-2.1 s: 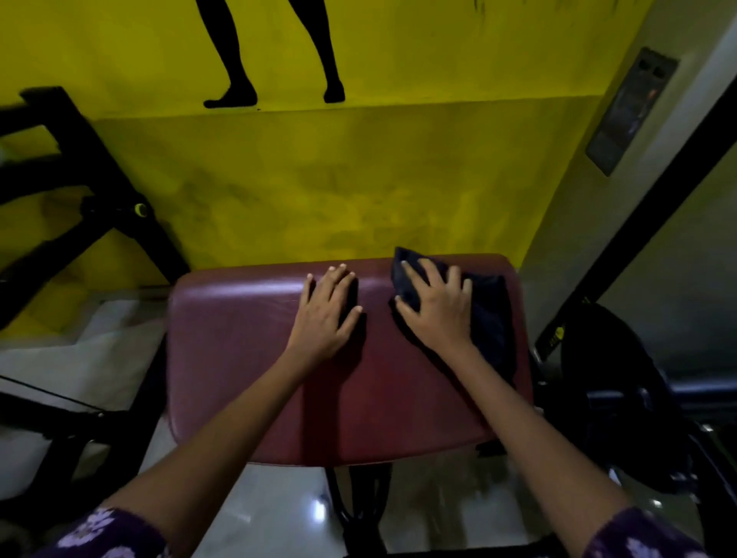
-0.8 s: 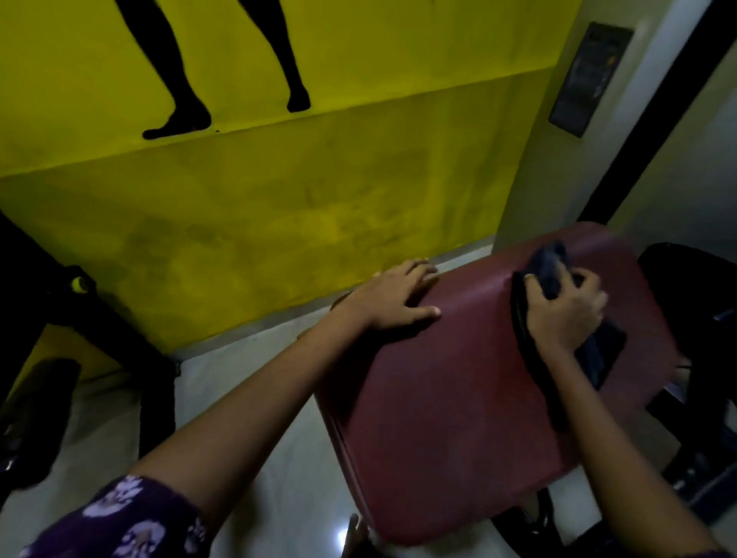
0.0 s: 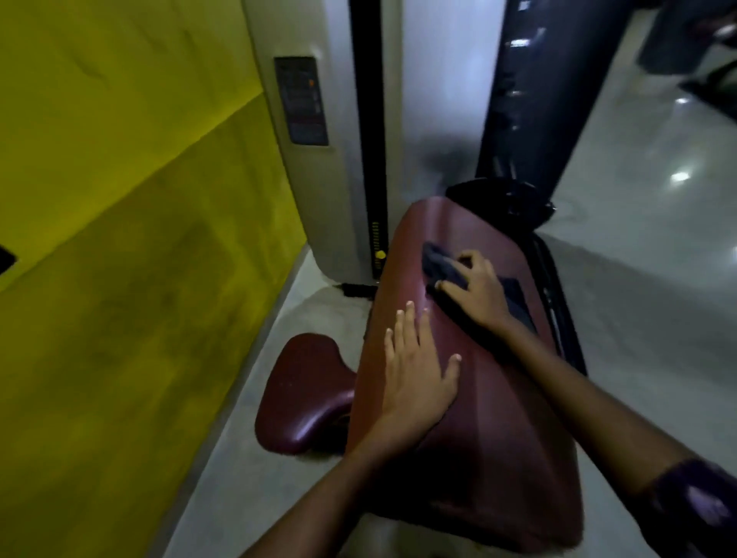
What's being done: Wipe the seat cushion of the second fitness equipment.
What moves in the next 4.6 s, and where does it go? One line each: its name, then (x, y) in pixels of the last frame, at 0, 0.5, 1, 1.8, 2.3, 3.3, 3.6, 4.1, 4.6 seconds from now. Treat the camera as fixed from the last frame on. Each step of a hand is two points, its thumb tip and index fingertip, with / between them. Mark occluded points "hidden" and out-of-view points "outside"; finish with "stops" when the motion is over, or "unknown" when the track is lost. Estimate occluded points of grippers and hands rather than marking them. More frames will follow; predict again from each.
dark blue cloth: (474, 293) (557, 419) (575, 556) (429, 539) outside (380, 503) (376, 450) (372, 451) (400, 403)
left hand: (460, 346)/(427, 301) (479, 365)/(477, 341) (473, 429)/(487, 417) (455, 458)/(480, 450) (456, 451)/(477, 450) (420, 334)/(442, 340) (438, 259)/(456, 257) (438, 220)/(461, 222) (448, 204)/(463, 215)
right hand: (439, 284)/(446, 263) (516, 367)/(536, 369) (570, 462)/(567, 484) (503, 546)/(495, 527) (582, 557)/(567, 540) (389, 445)/(439, 490) (398, 371)/(434, 413) (406, 392)/(440, 443) (423, 366)/(439, 422)

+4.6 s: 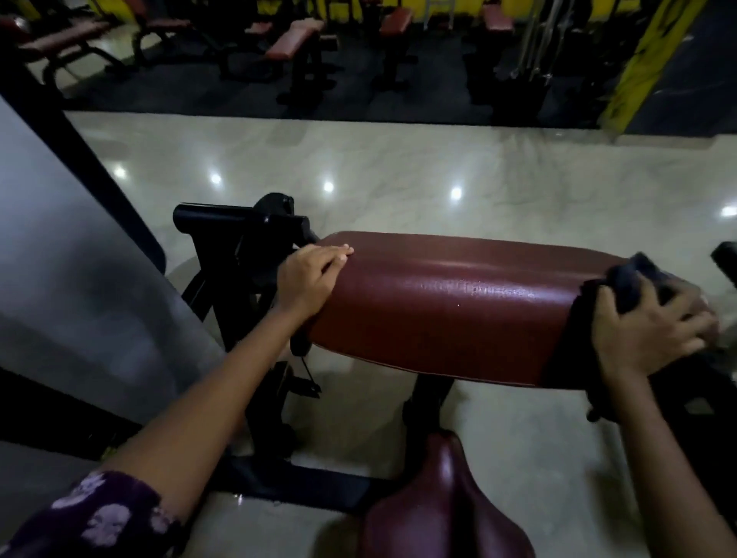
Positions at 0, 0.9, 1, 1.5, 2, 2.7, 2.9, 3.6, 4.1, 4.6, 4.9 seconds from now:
dark blue cloth: (631, 316) (372, 330) (391, 336) (411, 311) (451, 349) (554, 379) (523, 355) (600, 382) (665, 362) (562, 315) (582, 361)
left hand: (341, 252)/(348, 248) (322, 251)/(340, 252) (321, 250)/(341, 253) (318, 249)/(335, 248) (325, 251)/(330, 251) (444, 301)/(430, 267) (445, 301)/(431, 265) (447, 298)/(433, 265) (443, 296)/(434, 265) (445, 295)/(437, 266) (448, 301)/(437, 273)
right hand: (599, 289)/(638, 283) (329, 340)/(319, 301) (348, 355)/(332, 326) (359, 308)/(373, 263) (411, 324)/(454, 301) (556, 330)/(591, 337) (478, 322)/(511, 298) (589, 329)/(625, 334) (656, 307)/(690, 306) (506, 307)/(519, 272) (538, 352)/(562, 305)

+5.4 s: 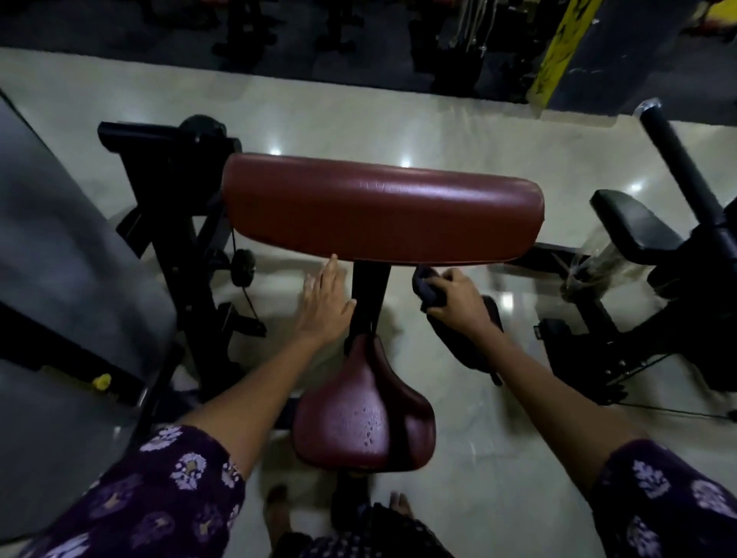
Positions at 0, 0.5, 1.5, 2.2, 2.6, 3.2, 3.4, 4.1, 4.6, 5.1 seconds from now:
dark blue cloth: (458, 324) (442, 418) (405, 405) (395, 388) (387, 355) (386, 376) (393, 408) (424, 420) (414, 425) (417, 422)
left hand: (351, 304)/(339, 271) (346, 414)/(340, 388) (331, 400)/(323, 387) stops
right hand: (427, 316)/(426, 291) (412, 415)/(406, 385) (370, 406)/(373, 375) (364, 388)/(365, 363) (359, 346)/(365, 331) (348, 381)/(349, 359) (365, 413)/(361, 387) (402, 419)/(406, 391) (387, 415)/(395, 390) (393, 431)/(392, 400)

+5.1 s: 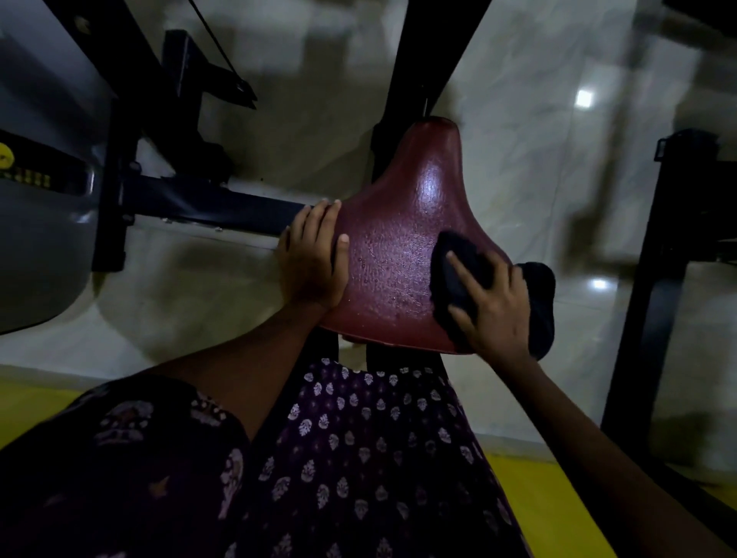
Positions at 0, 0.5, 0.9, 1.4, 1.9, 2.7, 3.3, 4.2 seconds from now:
dark blue cloth: (493, 293) (472, 276) (448, 251) (432, 250) (419, 307) (487, 308) (489, 319) (508, 282)
left hand: (341, 232)/(332, 203) (341, 233)/(335, 206) (344, 232)/(336, 205) (319, 234)/(317, 211) (309, 228)/(320, 212) (299, 224)/(305, 213) (368, 236)/(349, 211) (405, 248)/(378, 212)
right hand: (447, 297)/(454, 249) (424, 280)/(417, 231) (404, 266)/(391, 217) (377, 259)/(374, 210) (385, 359)/(362, 313) (454, 325)/(459, 270) (467, 313)/(492, 275) (496, 258)/(497, 233)

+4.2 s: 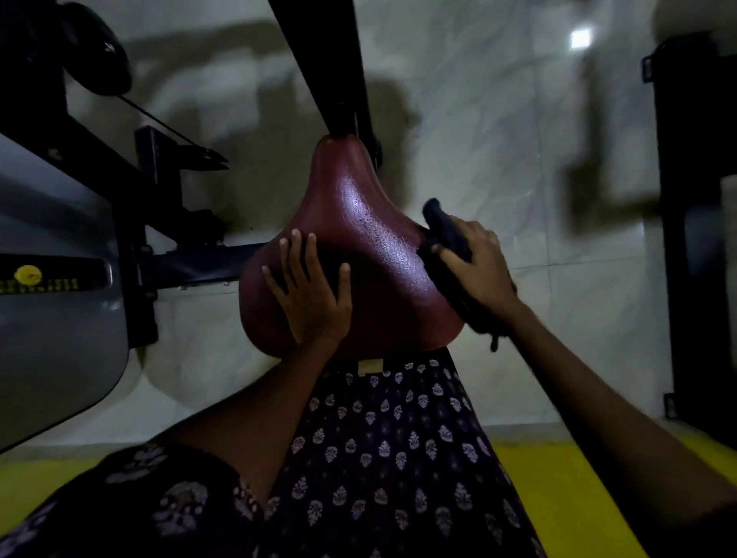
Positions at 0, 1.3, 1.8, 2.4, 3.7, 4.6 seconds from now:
dark blue cloth: (458, 267) (399, 201) (450, 302) (365, 163) (332, 203) (350, 176)
left hand: (341, 263)/(309, 235) (344, 262)/(310, 236) (348, 265)/(317, 239) (349, 264)/(318, 239) (318, 306)/(286, 278) (307, 307)/(277, 274)
right hand: (434, 247)/(437, 221) (366, 179)/(375, 172) (417, 286)/(449, 257) (311, 150)/(327, 125) (299, 258)/(302, 214) (294, 194)/(299, 160)

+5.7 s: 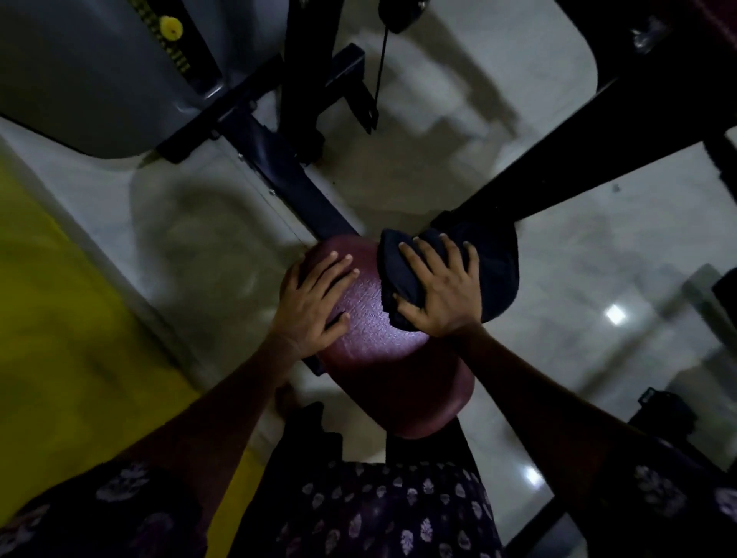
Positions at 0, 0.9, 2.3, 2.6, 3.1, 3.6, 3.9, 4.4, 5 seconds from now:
dark blue cloth: (451, 274) (456, 251) (326, 331) (345, 269) (423, 300) (407, 371) (442, 264) (395, 250) (459, 312)
left hand: (347, 309)/(352, 266) (402, 335)/(363, 324) (428, 392)/(392, 381) (424, 399)/(393, 383) (320, 360)/(307, 333) (300, 344)/(295, 320) (342, 331)/(301, 321) (359, 332)/(329, 315) (359, 331)/(331, 316)
right hand: (393, 290)/(408, 247) (418, 253)/(424, 233) (364, 390)/(332, 384) (308, 313)/(285, 270) (402, 339)/(369, 301) (422, 419)/(379, 402) (414, 288)/(391, 244) (365, 268)/(349, 229) (438, 340)/(428, 293)

